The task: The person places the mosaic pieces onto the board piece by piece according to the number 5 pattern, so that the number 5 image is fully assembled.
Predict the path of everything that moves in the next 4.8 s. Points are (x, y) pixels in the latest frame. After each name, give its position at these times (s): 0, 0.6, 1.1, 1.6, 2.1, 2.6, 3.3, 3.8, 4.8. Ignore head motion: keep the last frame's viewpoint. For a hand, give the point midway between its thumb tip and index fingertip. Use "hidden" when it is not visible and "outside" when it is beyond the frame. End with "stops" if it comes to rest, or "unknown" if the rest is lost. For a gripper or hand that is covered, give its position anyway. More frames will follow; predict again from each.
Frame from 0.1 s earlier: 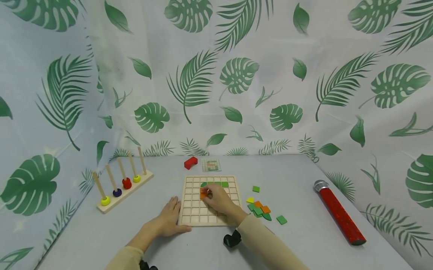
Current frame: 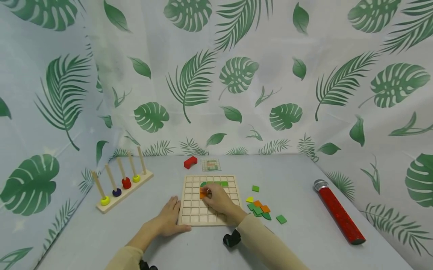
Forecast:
orange square tile: (265, 209) (265, 209) (265, 209) (265, 209) (265, 209) (265, 208) (265, 196) (247, 193) (219, 193)
right hand: (209, 194) (221, 188) (247, 189) (271, 195) (274, 205) (273, 206) (274, 194) (255, 191) (227, 190)

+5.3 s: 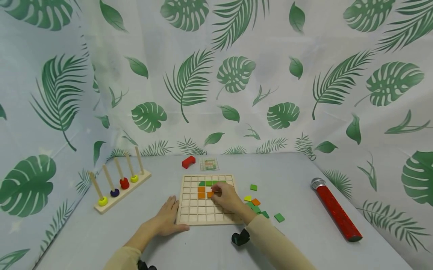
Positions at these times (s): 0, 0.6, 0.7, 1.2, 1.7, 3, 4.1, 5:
orange square tile: (256, 202) (256, 202) (256, 202) (256, 202) hidden (256, 202) (257, 195) (234, 193)
right hand: (219, 191) (218, 192) (218, 192) (227, 189) (245, 189) (264, 200) (262, 192) (241, 189)

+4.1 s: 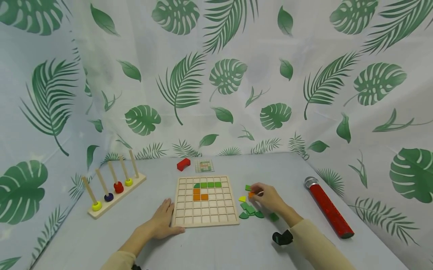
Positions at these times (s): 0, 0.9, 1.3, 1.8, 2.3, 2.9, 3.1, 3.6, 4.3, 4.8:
orange square tile: (251, 195) (229, 194) (220, 195) (212, 196) stops
right hand: (257, 192) (235, 190) (226, 191) (219, 193) (218, 193) (222, 191) (230, 189) (246, 188) (248, 194) (246, 194)

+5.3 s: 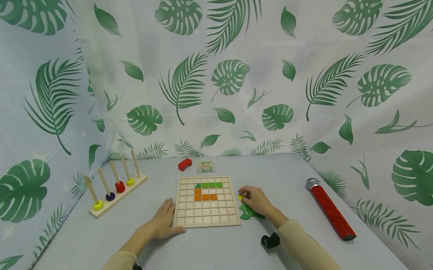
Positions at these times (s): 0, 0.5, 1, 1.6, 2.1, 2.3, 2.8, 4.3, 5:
yellow quarter-circle tile: (240, 197) (241, 193) (227, 193) (220, 195) stops
green square tile: (250, 211) (250, 211) hidden hidden hidden hidden hidden (252, 210) (246, 200)
right hand: (246, 195) (247, 191) (234, 191) (227, 193) (226, 194) (227, 193) (235, 189) (259, 208) (253, 197)

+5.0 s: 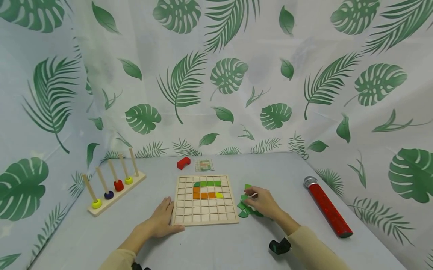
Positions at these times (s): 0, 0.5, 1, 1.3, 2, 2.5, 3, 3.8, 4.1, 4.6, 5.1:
green square tile: (244, 198) (229, 199) (220, 201) stops
green square tile: (273, 216) (273, 216) (273, 216) (273, 216) (273, 216) (273, 216) (273, 216) (273, 216) (272, 215) (268, 210) (244, 203)
right hand: (251, 196) (235, 197) (227, 198) (226, 198) (229, 197) (249, 194) (267, 198) (278, 213) (278, 212) (273, 206) (250, 200)

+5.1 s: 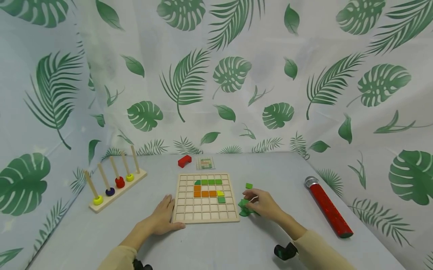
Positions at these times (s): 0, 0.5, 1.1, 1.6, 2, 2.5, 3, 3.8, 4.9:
green square tile: (245, 202) (229, 202) (222, 206) stops
green quarter-circle tile: (244, 213) (244, 213) (244, 213) (244, 213) (244, 213) (242, 213) (242, 212) (235, 211) (222, 213)
right hand: (251, 199) (236, 199) (228, 204) (231, 199) (242, 194) (249, 205) (248, 209) (240, 208) (227, 210)

